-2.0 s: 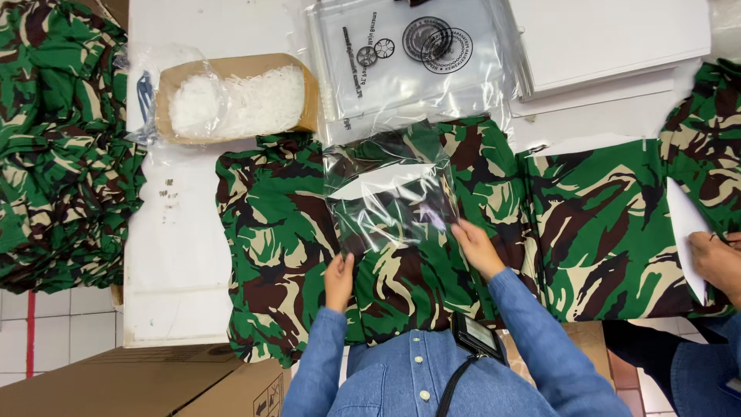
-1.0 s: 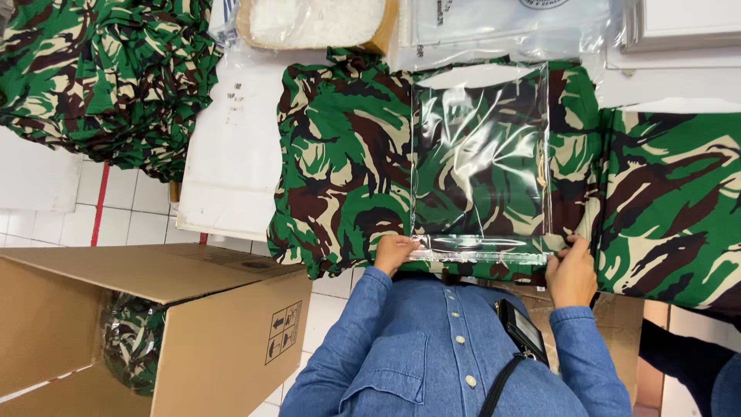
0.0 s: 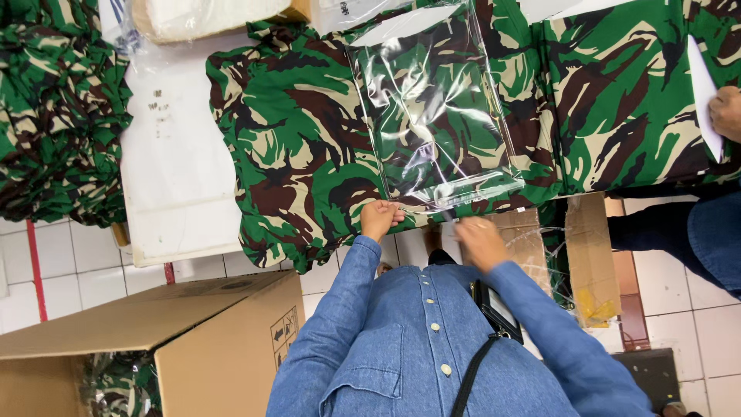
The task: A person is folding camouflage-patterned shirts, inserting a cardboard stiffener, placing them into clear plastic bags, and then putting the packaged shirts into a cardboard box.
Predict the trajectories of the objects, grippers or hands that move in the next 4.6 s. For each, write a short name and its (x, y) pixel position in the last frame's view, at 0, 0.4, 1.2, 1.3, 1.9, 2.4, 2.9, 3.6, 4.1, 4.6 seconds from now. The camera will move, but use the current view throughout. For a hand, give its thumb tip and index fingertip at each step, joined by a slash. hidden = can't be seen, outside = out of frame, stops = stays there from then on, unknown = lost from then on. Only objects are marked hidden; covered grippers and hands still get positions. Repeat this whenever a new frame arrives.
folded camouflage shirt with stiffener: (431, 110) (431, 106) (434, 112) (430, 116) (318, 143) outside (80, 378) stops
clear plastic bag: (431, 110) (430, 107) (434, 113) (429, 118) (319, 143) outside (80, 378) stops
camouflage shirt: (330, 145) (330, 145) (330, 145) (330, 145) (330, 145) (330, 145) (379, 122) (398, 133) (423, 124) (382, 116)
left hand: (397, 212)/(399, 210) (379, 205)/(384, 189) (389, 198)/(391, 199) (386, 201)/(380, 204) (292, 184)/(289, 195) (51, 321)/outside (272, 146)/(261, 159) (384, 30)/(387, 18) outside (464, 123)/(473, 92)
right hand: (456, 237)/(449, 228) (561, 267)/(555, 249) (506, 175)/(509, 178) (501, 174)/(519, 169) unknown

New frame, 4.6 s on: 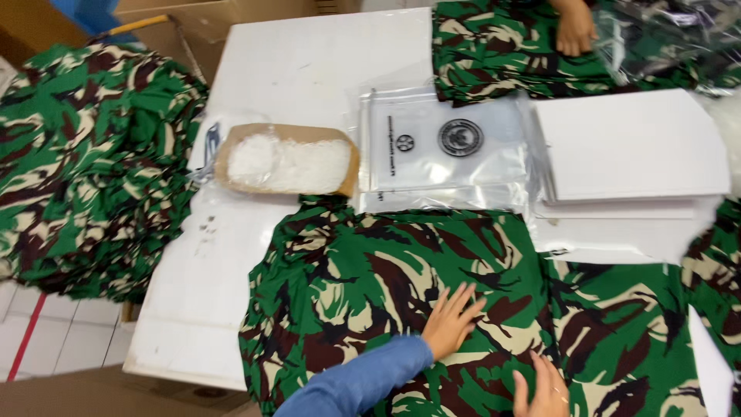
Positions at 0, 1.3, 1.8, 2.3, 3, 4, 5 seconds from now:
camouflage shirt: (399, 301) (382, 295) (383, 314) (399, 312) (399, 312) (386, 308) (371, 307)
white cardboard stiffener: (631, 145) hidden hidden (646, 150) (514, 192) (424, 310) (354, 318)
left hand: (474, 329)/(486, 306) (273, 364)/(248, 360) (302, 292)/(294, 267) (321, 271)/(300, 247) (285, 385)/(266, 367) (270, 367)/(276, 366) (273, 345)/(271, 345)
right hand: (520, 375)/(534, 359) (265, 289)/(257, 282) (304, 231)/(293, 224) (571, 187)/(613, 164) (535, 317)/(502, 287) (428, 284)/(429, 278) (328, 282)/(325, 271)

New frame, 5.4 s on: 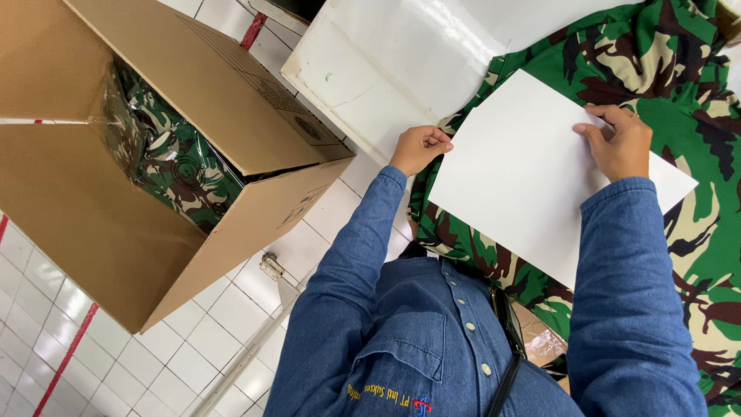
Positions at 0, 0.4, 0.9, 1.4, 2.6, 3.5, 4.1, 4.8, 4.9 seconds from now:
camouflage shirt: (591, 191) (623, 193) (671, 209) (651, 202) (589, 234) (603, 235) (568, 149) (588, 211) (601, 227)
white cardboard stiffener: (542, 180) (556, 175) (576, 186) (540, 205) (483, 150) (483, 117) (464, 125) (481, 112) (480, 121)
small clear plastic clip: hidden hidden hidden hidden hidden hidden hidden outside (642, 63)
left hand: (454, 150)/(452, 148) (495, 143)/(489, 123) (532, 165)/(531, 121) (514, 167)/(516, 127) (488, 167)/(503, 176) (490, 152)/(486, 144) (478, 172)/(465, 170) (497, 157)/(483, 156) (499, 162)/(485, 155)
right hand: (575, 124)/(582, 110) (571, 126)/(583, 110) (640, 59)/(660, 44) (504, 239)/(510, 234) (610, 190)/(646, 180) (496, 146)/(505, 149) outside outside (643, 68)/(635, 49)

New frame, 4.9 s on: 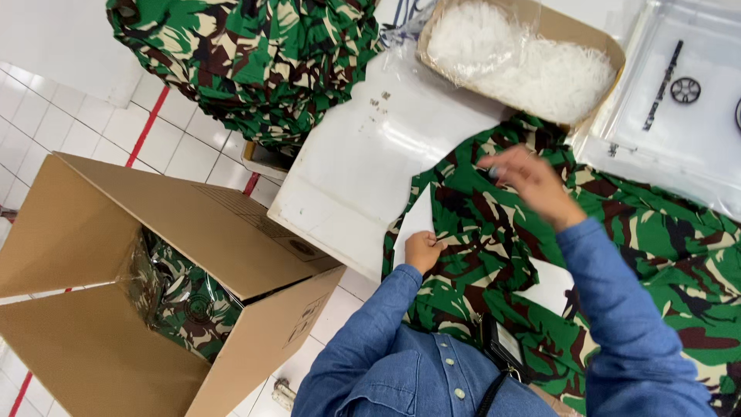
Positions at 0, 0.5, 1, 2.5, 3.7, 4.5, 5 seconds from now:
camouflage shirt: (544, 284) (553, 301) (561, 285) (576, 293) (527, 288) (563, 316) (568, 320)
white cardboard stiffener: (417, 222) (412, 226) (424, 221) (437, 247) (416, 238) (597, 240) (610, 246)
small clear plastic clip: (492, 171) (437, 242) (435, 244) hidden hidden hidden hidden
left hand: (450, 247)/(439, 244) (441, 251)/(422, 238) (441, 252)/(421, 238) (558, 275)/(570, 278) (451, 312)/(414, 304) (517, 259)/(506, 243) (530, 243)/(526, 242)
right hand: (495, 174)/(484, 165) (438, 244)/(433, 238) (439, 242)/(442, 250) outside (443, 235)/(454, 218) (625, 334)/(630, 348) (647, 266)/(641, 267)

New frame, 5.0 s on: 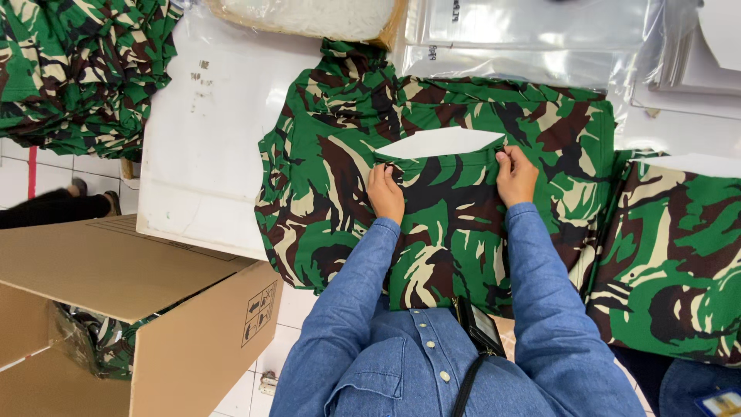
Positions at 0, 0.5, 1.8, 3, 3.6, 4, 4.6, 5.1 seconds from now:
camouflage shirt: (446, 226) (445, 224) (450, 219) (430, 214) (445, 226) stops
white cardboard stiffener: (440, 142) (437, 138) (439, 130) (399, 140) (431, 136) (425, 139) (421, 141) (420, 142)
small clear plastic clip: hidden hidden hidden hidden (516, 128) (480, 147) (478, 146) (474, 150)
left hand: (389, 165)/(389, 165) (390, 165)/(383, 163) (393, 154)/(387, 158) (387, 153)/(389, 146) (475, 164)/(472, 145) (468, 152)/(463, 154) (469, 160)/(468, 160) (469, 156)/(471, 158)
right hand: (500, 151)/(496, 154) (501, 147)/(512, 146) (398, 154)/(400, 148) (365, 18)/(364, 12) (524, 125)/(521, 114) (489, 148)/(488, 141) (479, 148)/(482, 138) (476, 147)/(480, 140)

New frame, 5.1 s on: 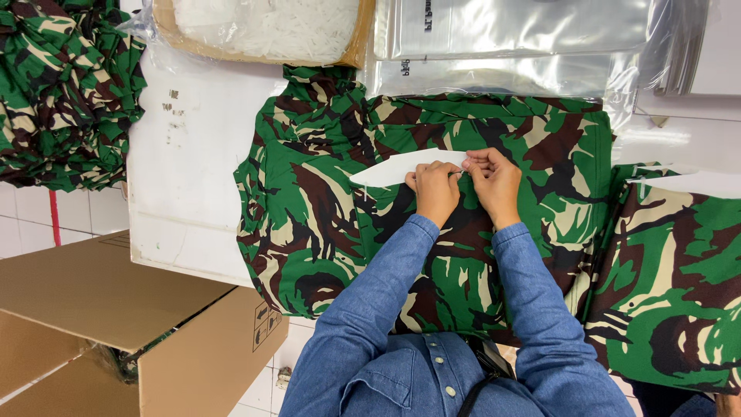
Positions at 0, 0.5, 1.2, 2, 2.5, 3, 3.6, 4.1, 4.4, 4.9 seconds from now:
white cardboard stiffener: (403, 164) (405, 169) (402, 170) (422, 168) stops
clear plastic bag: (509, 29) (509, 29) outside (493, 144) (497, 158) (484, 175) (534, 26) (510, 58) (518, 91) (498, 86)
left hand: (459, 174)/(461, 177) (458, 178)/(458, 177) (461, 179)/(462, 175) (418, 231)/(415, 217) (432, 267)/(406, 266) (410, 252)/(392, 231) (407, 127)/(407, 98) (417, 130)/(416, 111) (401, 151)/(416, 120) (381, 162)/(399, 139)
right hand: (465, 166)/(470, 158) (460, 179)/(461, 177) (417, 24)/(428, 31) (498, 248)/(493, 240) (458, 228)/(462, 223) (508, 287)/(525, 263) (547, 166)/(618, 130) (509, 187)/(544, 150) (503, 224)/(520, 196) (435, 221)/(432, 214)

